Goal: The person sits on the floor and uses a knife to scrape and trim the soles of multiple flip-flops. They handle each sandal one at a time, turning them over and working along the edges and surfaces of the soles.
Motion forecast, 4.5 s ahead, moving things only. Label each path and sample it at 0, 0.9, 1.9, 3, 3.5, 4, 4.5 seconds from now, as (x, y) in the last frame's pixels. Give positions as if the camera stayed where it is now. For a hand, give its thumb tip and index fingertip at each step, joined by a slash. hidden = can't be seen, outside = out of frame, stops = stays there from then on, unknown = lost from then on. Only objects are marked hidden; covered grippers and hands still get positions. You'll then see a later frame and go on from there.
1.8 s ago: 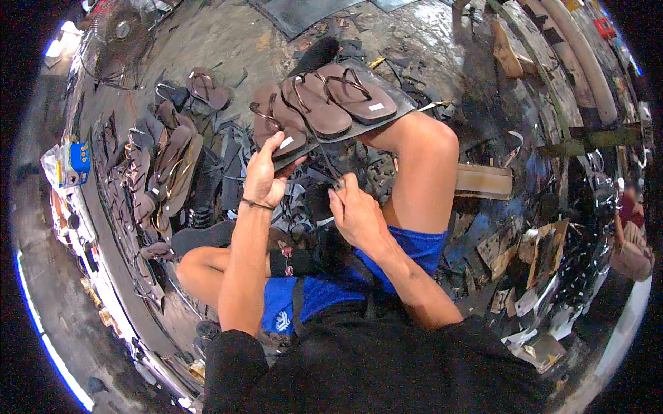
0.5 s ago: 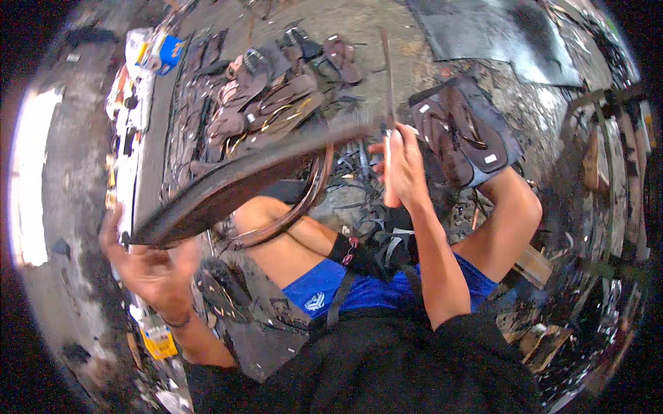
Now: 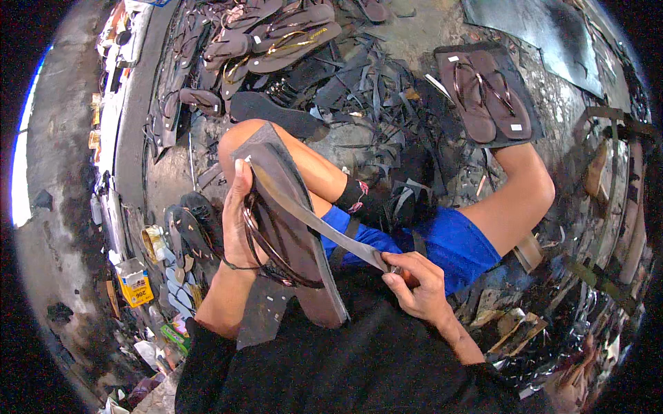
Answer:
long knife with orange handle: (337, 236) (348, 235) (387, 106) (343, 177) (320, 187) (332, 91) (330, 222)
brown flip-flop: (290, 228) (289, 251) (297, 177) (321, 190) (312, 191) (321, 209) (281, 237)
left hand: (237, 167)/(263, 159) (285, 222)/(286, 186) (339, 305)/(342, 257) (305, 213)/(325, 198) (295, 206)/(319, 207) (324, 243)/(323, 221) (247, 174)/(269, 162)
right hand: (381, 277)/(384, 256) (410, 271)/(411, 250) (355, 185)/(362, 173) (368, 210)/(372, 196) (364, 225)/(366, 204) (332, 119)/(333, 127) (378, 263)/(381, 241)

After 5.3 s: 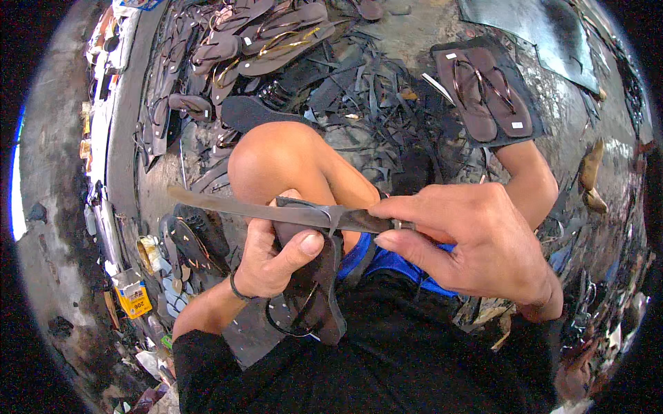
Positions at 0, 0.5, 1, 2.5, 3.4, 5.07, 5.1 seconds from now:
long knife with orange handle: (316, 217) (360, 171) (364, 175) (553, 241) (509, 246) (444, 133) (441, 131)
brown flip-flop: (309, 271) (317, 204) (302, 147) (183, 36) hidden hidden hidden
brown flip-flop: (465, 95) (465, 95) (465, 95) (465, 95) (453, 73) (440, 78) (439, 80)
brown flip-flop: (501, 92) (501, 92) (501, 92) (501, 92) (467, 76) (445, 92) (445, 92)
left hand: (316, 235)/(321, 211) (327, 203)/(308, 168) (286, 130)/(311, 121) (338, 91)/(361, 90) (454, 70)/(452, 77) (440, 79)/(439, 91) (440, 81)/(440, 93)
right hand: (397, 245)/(390, 212) (390, 196)/(351, 160) (404, 228)/(416, 204) (548, 251)/(544, 242) (486, 264)/(504, 258) (434, 138)/(442, 141) (433, 135)/(441, 138)

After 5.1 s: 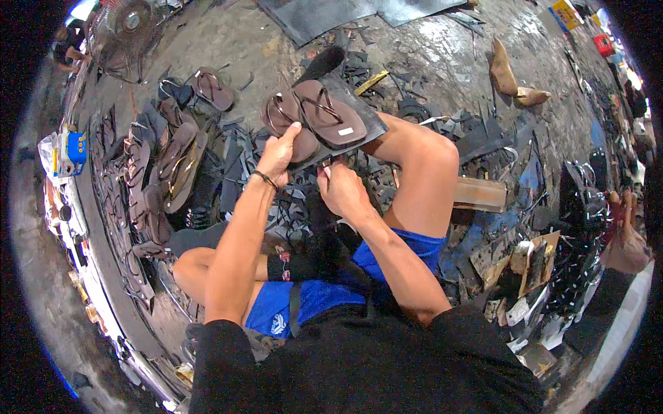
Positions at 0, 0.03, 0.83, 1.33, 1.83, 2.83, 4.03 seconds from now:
long knife with orange handle: (326, 164) (325, 163) (319, 145) (285, 243) (263, 294) (211, 220) (285, 303)
brown flip-flop: (288, 126) (288, 128) (290, 137) (208, 264) (216, 280) (256, 309) (220, 342)
left hand: (294, 123)/(304, 131) (295, 125)/(305, 132) (291, 135)/(302, 138) (228, 272)/(240, 265) (227, 288)/(247, 284) (244, 300)/(249, 278) (220, 325)/(214, 295)
right hand: (320, 175)/(332, 171) (319, 172)/(331, 168) (296, 120)/(302, 118) (307, 255)/(297, 239) (311, 306)/(301, 288) (244, 271)/(251, 248) (354, 303)/(343, 289)

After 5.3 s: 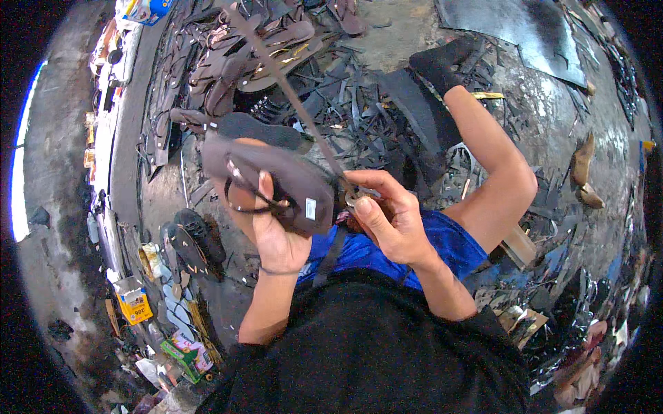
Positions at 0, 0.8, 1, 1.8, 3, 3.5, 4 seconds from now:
long knife with orange handle: (311, 129) (302, 169) (311, 119) (299, 260) (294, 228) (268, 210) (281, 123)
brown flip-flop: (271, 184) (293, 205) (319, 235) (293, 251) (272, 254) (273, 250) (274, 173)
left hand: (264, 178)/(275, 157) (296, 222)/(309, 210) (315, 263)/(320, 234) (230, 183)/(264, 199) (254, 220)/(272, 209) (269, 208)/(280, 183) (253, 189)/(235, 172)
right hand: (356, 202)/(345, 179) (338, 204)/(340, 193) (319, 195)/(327, 178) (359, 285)/(358, 259) (367, 256)/(366, 227) (340, 235)/(339, 204) (338, 176)/(321, 136)

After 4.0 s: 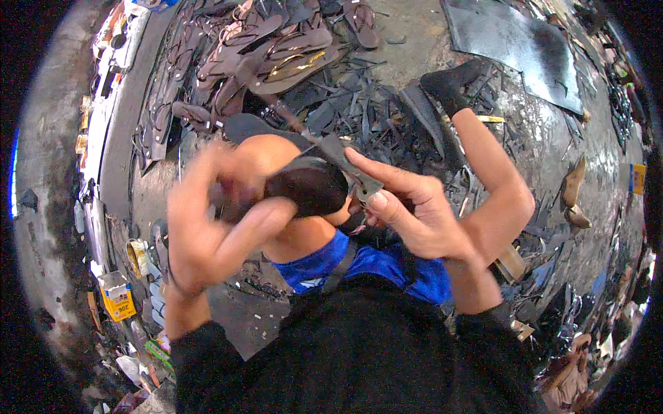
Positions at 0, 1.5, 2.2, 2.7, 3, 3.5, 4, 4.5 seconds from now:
long knife with orange handle: (311, 137) (420, 109) (530, 248) (488, 299) (499, 264) (492, 259) (402, 236) (376, 248)
brown flip-flop: (295, 186) (199, 47) hidden hidden hidden hidden hidden hidden
brown flip-flop: (427, 122) hidden (403, 224) (404, 235) (396, 227) (346, 158) (319, 172) (303, 202)
left hand: (281, 204)/(257, 183) (308, 183)/(324, 161) (396, 266)/(387, 224) (433, 213)/(430, 202) (398, 235)/(397, 207) (364, 170)/(362, 157) (328, 168)/(333, 158) (303, 211)/(311, 193)
right hand: (368, 195)/(349, 153) (425, 136)/(436, 130) (528, 256)/(522, 250) (478, 301)/(475, 301) (480, 275)/(495, 272) (466, 278)/(484, 271) (422, 293)/(434, 272) (412, 289)/(419, 271)

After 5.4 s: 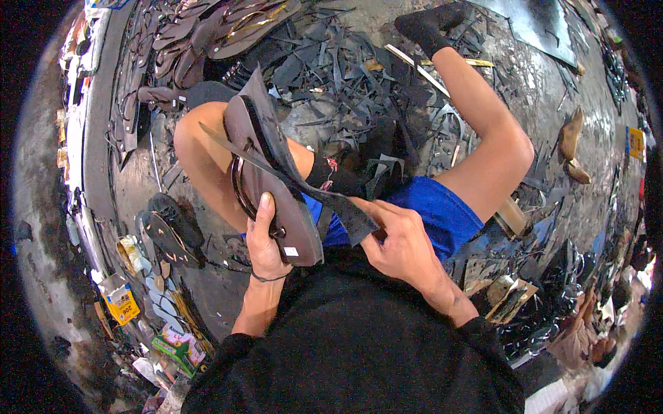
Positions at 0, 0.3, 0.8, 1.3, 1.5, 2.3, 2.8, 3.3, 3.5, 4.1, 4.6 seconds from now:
long knife with orange handle: (290, 180) (262, 147) (303, 67) (293, 216) (294, 201) (246, 189) (281, 76) (352, 200) (321, 209) (316, 208) (245, 135)
brown flip-flop: (269, 181) (269, 179) (298, 205) (250, 238) (257, 239) (281, 249) (254, 172) (277, 160) (268, 166) (265, 175) (256, 178)
left hand: (264, 197)/(278, 186) (256, 190)/(279, 180) (304, 239)/(294, 204) (200, 176)/(221, 157) (213, 181)/(233, 170) (301, 223)/(295, 180) (242, 183)/(285, 156) (273, 164)/(293, 143) (281, 190)/(283, 173) (261, 186)/(289, 186) (246, 190)/(283, 198)
right hand: (355, 227)/(349, 203) (319, 193)/(314, 156) (291, 129)/(295, 134) (354, 251)/(353, 225) (355, 230)/(358, 202) (329, 197)/(320, 166) (349, 181)/(336, 127) (394, 242)/(401, 221) (374, 247)/(378, 224) (370, 250)/(372, 222) (282, 158)/(285, 133)

